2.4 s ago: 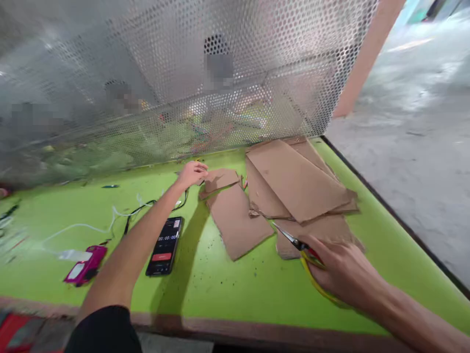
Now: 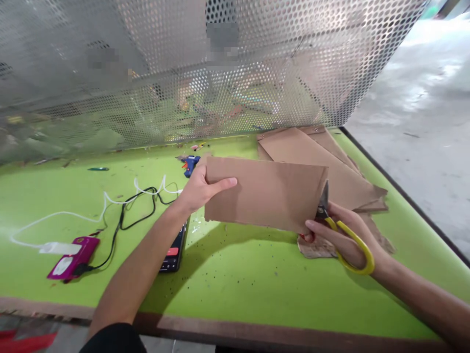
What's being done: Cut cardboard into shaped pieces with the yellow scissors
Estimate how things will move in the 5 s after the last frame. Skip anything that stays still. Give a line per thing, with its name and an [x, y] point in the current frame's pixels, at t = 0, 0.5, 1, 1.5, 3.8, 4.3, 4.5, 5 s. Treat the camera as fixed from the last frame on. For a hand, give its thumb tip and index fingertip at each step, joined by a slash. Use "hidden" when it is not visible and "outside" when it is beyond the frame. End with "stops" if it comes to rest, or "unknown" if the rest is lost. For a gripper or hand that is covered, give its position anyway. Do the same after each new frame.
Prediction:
yellow-handled scissors: [334, 226] [313, 201] [295, 179] [294, 181] hidden hidden hidden [345, 143]
short rectangular cardboard piece: [264, 194] [218, 164] [220, 169] [220, 176] [170, 146] [214, 216] [220, 222] [211, 159]
left hand: [237, 182]/[231, 168] [196, 157]/[189, 146] [200, 162]/[196, 153] [202, 166]/[198, 157] [154, 142]/[140, 138] [205, 194]/[203, 182] [217, 196]/[217, 184] [191, 155]/[186, 150]

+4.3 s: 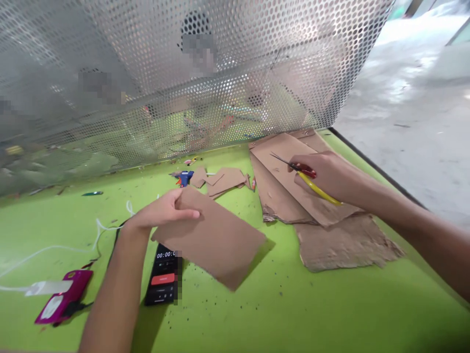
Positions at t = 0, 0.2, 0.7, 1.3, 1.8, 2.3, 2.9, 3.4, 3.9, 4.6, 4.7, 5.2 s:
yellow-handled scissors: hidden hidden [334, 148] [352, 137] [356, 128] [344, 142] [327, 158] [331, 156] [358, 130] [349, 125] [352, 125] [364, 122]
short rectangular cardboard piece: [210, 236] [218, 242] [204, 175] [224, 180] stops
long rectangular cardboard sheet: [307, 178] [307, 178] [307, 178] [307, 178] [307, 178] [307, 178] [309, 174] [322, 180] [261, 144] [230, 128] [211, 125] [200, 138]
left hand: [199, 214]/[197, 200] [212, 214]/[212, 200] [183, 174]/[178, 169] [255, 189]/[256, 183] [272, 173]/[276, 176] [240, 161]/[236, 163] [258, 147]/[251, 139] [257, 146]/[251, 147] [190, 163]/[177, 156] [175, 161]/[162, 157] [167, 160]/[152, 155] [164, 163]/[150, 161]

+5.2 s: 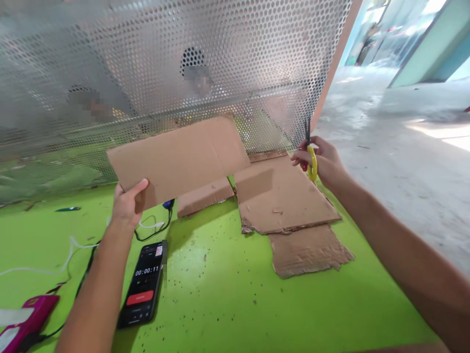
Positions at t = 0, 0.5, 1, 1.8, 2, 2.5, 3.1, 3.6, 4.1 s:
yellow-handled scissors: [311, 152] [292, 163] [284, 170] [314, 152] [307, 156] [286, 177] [281, 182] stops
long rectangular cardboard sheet: [181, 163] [199, 170] [208, 174] [168, 154] [171, 158] [199, 158] [188, 169] [197, 178] [197, 181]
left hand: [150, 181]/[137, 179] [162, 185]/[150, 177] [169, 187]/[158, 175] [139, 179]/[123, 174] [143, 180]/[128, 174] [157, 181]/[142, 171] [149, 185]/[136, 175] [156, 188]/[145, 178] [156, 189]/[144, 178]
right hand: [290, 151]/[301, 148] [275, 164]/[280, 162] [267, 174]/[273, 165] [294, 142]/[298, 149] [288, 149]/[295, 156] [269, 176]/[283, 185] [265, 183]/[270, 185] [263, 185]/[278, 190] [262, 187]/[268, 187]

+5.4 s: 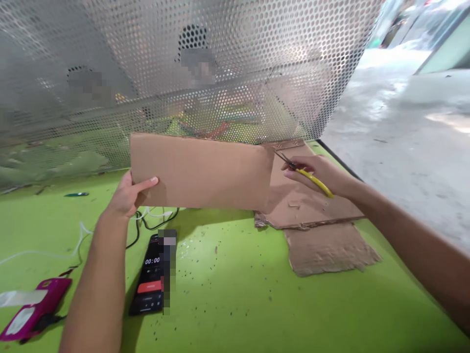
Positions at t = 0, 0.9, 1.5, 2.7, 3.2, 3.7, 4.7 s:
yellow-handled scissors: [300, 172] [295, 180] [295, 184] [300, 172] [282, 188] [279, 193] [302, 209]
long rectangular cardboard sheet: [202, 174] [201, 173] [202, 172] [202, 161] [235, 147] [230, 157] [195, 167]
left hand: [161, 180]/[150, 168] [159, 179]/[149, 167] [158, 179]/[149, 165] [156, 168]/[144, 162] [185, 166]/[173, 164] [172, 173]/[170, 165] [161, 155]/[152, 151]
right hand: [283, 174]/[284, 174] [280, 184]/[280, 186] [278, 187]/[283, 190] [284, 176]/[284, 176] [266, 187]/[270, 192] [266, 194]/[274, 200] [288, 208]/[283, 207]

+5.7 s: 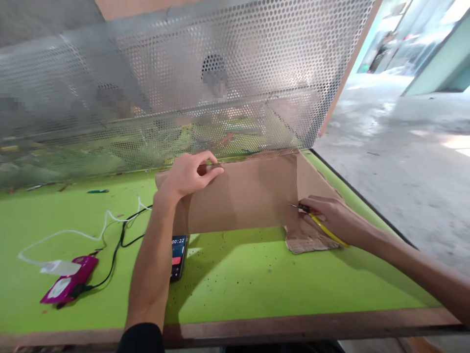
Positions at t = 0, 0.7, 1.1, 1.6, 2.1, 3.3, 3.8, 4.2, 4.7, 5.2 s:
yellow-handled scissors: [313, 216] [303, 203] [293, 182] [285, 178] [278, 181] [281, 180] [284, 181] [286, 182] stops
long rectangular cardboard sheet: [231, 196] [210, 178] [206, 177] [209, 168] [205, 169] [203, 183] [203, 185] [204, 186] stops
left hand: [222, 171]/[217, 170] [191, 162]/[185, 155] [185, 159]/[179, 156] [184, 156]/[177, 154] [180, 144]/[170, 155] [189, 152]/[179, 161] [192, 154]/[180, 163] [194, 155]/[182, 164] stops
right hand: [302, 212]/[297, 214] [290, 200]/[289, 203] [278, 183]/[279, 183] [266, 176]/[276, 181] [260, 181]/[270, 185] [269, 183]/[272, 185] unknown

